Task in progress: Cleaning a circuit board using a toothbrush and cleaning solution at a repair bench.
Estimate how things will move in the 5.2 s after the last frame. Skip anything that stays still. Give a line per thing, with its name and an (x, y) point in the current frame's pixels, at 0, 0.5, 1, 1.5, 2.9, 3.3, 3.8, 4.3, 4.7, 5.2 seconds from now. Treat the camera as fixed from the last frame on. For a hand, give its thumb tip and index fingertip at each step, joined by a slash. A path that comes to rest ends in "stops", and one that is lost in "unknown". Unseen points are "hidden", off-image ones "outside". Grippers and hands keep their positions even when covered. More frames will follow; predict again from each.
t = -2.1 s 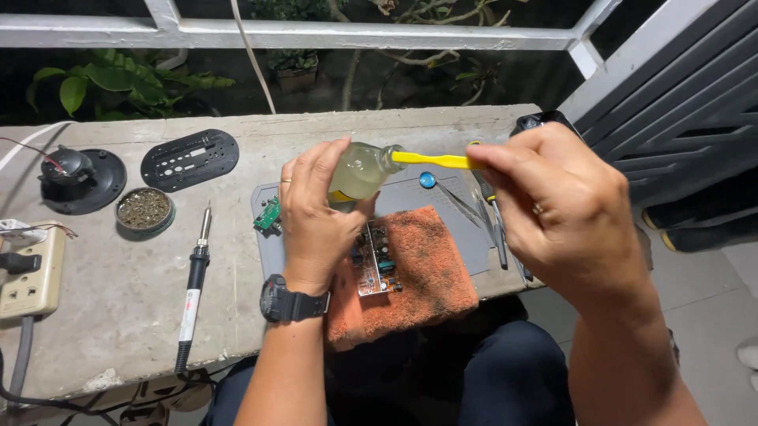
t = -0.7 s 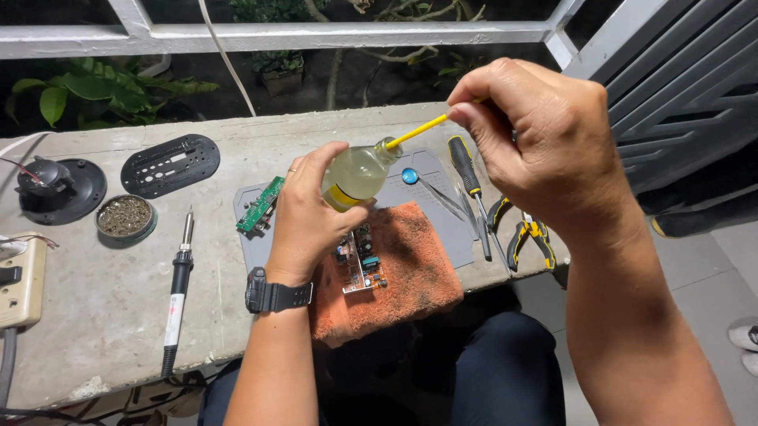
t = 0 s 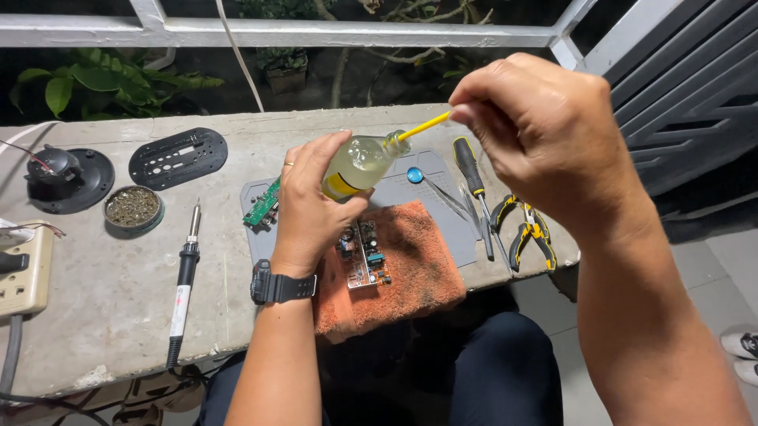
glass bottle with yellow label: (360, 163) (347, 156) (345, 165) (346, 172) stops
yellow toothbrush: (426, 124) (454, 186) (419, 243) (395, 262) (406, 244) stops
left hand: (361, 195)/(349, 134) (361, 185)/(332, 131) (367, 188)/(324, 131) (357, 201)/(311, 150) (373, 293)/(358, 220) (369, 297)/(361, 218) stops
right hand: (458, 96)/(459, 109) (486, 185)/(485, 182) (436, 246)/(427, 242) (408, 287)/(400, 265) (415, 260)/(422, 260) (416, 255)/(400, 241) (416, 252)/(400, 237) (418, 256)/(407, 240) (412, 266)/(399, 254) (413, 259)/(400, 247)

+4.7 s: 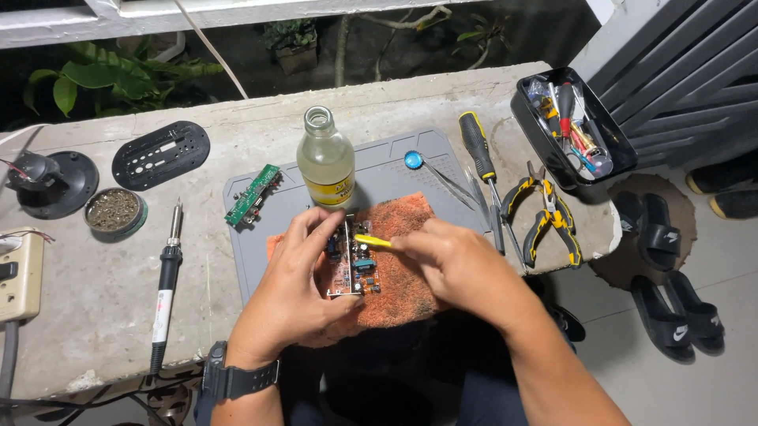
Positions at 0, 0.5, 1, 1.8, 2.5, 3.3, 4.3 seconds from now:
yellow toothbrush: (393, 245) (393, 240) (393, 240) (387, 238) (390, 252) (406, 231) (409, 229)
circuit board with metal heatsink: (352, 258) (350, 256) (352, 257) (351, 257) (352, 258) (350, 257) (338, 272)
left hand: (355, 298)/(346, 215) (356, 301)/(347, 213) (356, 299)/(347, 215) (359, 302)/(344, 213) (369, 303)/(345, 213) (363, 302)/(343, 214) (318, 314)/(332, 213)
right hand: (406, 263)/(392, 250) (406, 255)/(392, 242) (400, 253)/(394, 241) (405, 249)/(388, 239) (404, 266)/(391, 259) (429, 243)/(406, 228) (402, 248)/(401, 219)

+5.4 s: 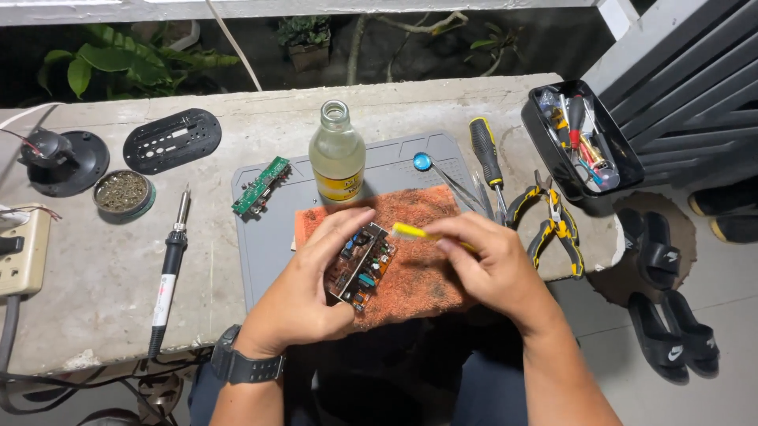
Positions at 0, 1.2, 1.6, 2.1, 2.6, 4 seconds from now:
yellow toothbrush: (432, 237) (410, 259) (427, 252) (415, 250) (403, 245) (401, 246)
left hand: (341, 304)/(378, 214) (356, 303)/(375, 213) (350, 301)/(372, 211) (359, 304)/(368, 214) (365, 299)/(364, 210) (367, 309)/(365, 211)
right hand: (442, 245)/(426, 233) (416, 262)/(408, 255) (434, 253)/(422, 254) (424, 253)/(411, 251) (409, 252)/(405, 249) (408, 254)/(402, 251)

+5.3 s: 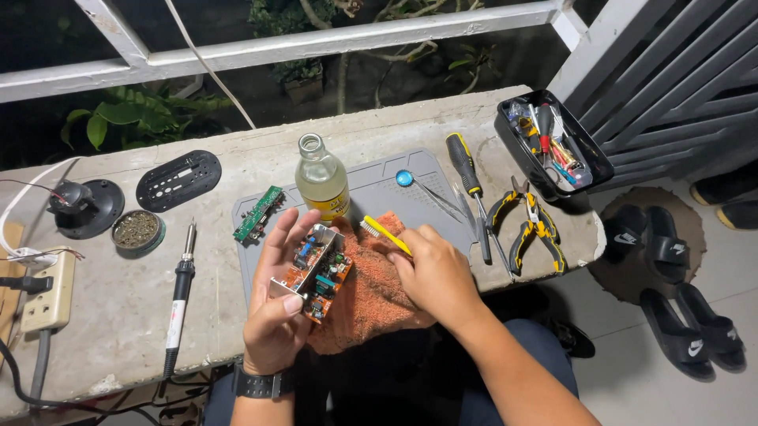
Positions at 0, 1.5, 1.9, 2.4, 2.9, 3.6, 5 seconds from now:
yellow toothbrush: (398, 243) (377, 263) (361, 265) (359, 257) (373, 254) (358, 263) (361, 260)
circuit board with metal heatsink: (314, 272) (295, 270) (299, 272) (298, 267) (296, 268) stops
stained orange towel: (368, 285) (392, 267) stops
left hand: (296, 300)/(297, 212) (235, 266)/(293, 215) (245, 254)/(302, 223) (242, 258)/(295, 224) (238, 257)/(296, 227) (241, 263)/(289, 227) (235, 262)/(288, 230)
right hand: (394, 257)/(408, 257) (387, 273)/(369, 253) (375, 275)/(358, 266) (373, 268)/(363, 272) (386, 260)/(367, 261) (372, 274)/(359, 279) (374, 273)/(362, 263)

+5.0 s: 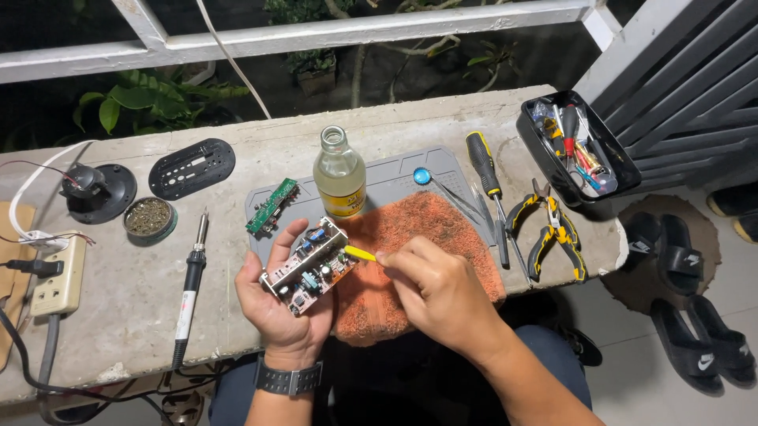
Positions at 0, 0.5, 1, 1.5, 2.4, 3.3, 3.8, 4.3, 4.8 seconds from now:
yellow toothbrush: (378, 258) (378, 262) (396, 249) (381, 263) (402, 258) (379, 263) (372, 265) (417, 180) (339, 114)
circuit board with metal heatsink: (308, 266) (305, 265) (304, 263) (305, 264) (314, 268) (316, 262) (319, 264) (294, 253) (291, 250)
left hand: (250, 254)/(304, 224) (250, 255)/(299, 225) (246, 253)/(301, 224) (251, 252)/(306, 223) (254, 261)/(310, 223) (262, 255)/(309, 223) (274, 262)/(309, 224) (235, 250)/(279, 215) (231, 247)/(278, 212)
right hand: (392, 271)/(380, 261) (390, 273)/(380, 263) (408, 259)/(396, 247) (396, 275)/(382, 265) (407, 265)/(395, 256) (399, 274)/(379, 263) (390, 277)/(370, 262) (444, 195)/(420, 181) (378, 88)/(373, 110)

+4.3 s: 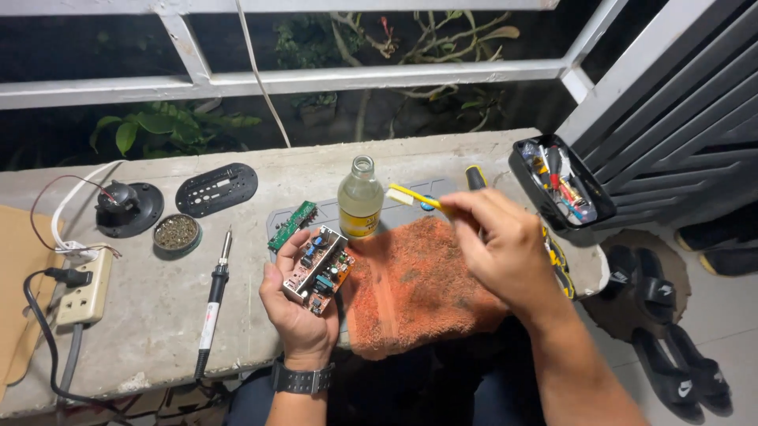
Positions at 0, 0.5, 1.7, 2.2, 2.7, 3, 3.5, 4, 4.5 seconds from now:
yellow toothbrush: (437, 205) (377, 148) (370, 146) (397, 231) (366, 291) (363, 289) (385, 281) (391, 284) (393, 286)
circuit board with metal heatsink: (319, 269) (316, 266) (323, 268) (318, 265) (319, 270) (316, 270) (321, 270) (322, 272) (333, 276)
left hand: (267, 264)/(305, 234) (264, 261)/(305, 231) (273, 262)/(313, 231) (263, 261)/(311, 233) (269, 275)/(310, 237) (266, 272)/(304, 242) (270, 259)/(316, 235) (270, 258)/(314, 233) (290, 259)/(326, 236)
right hand: (460, 218)/(440, 205) (412, 128)/(407, 146) (398, 103)/(367, 123) (413, 226)/(393, 221) (381, 312)/(373, 299) (378, 309)/(370, 298) (402, 294)/(393, 288) (402, 294)/(400, 295) (413, 297)/(406, 297)

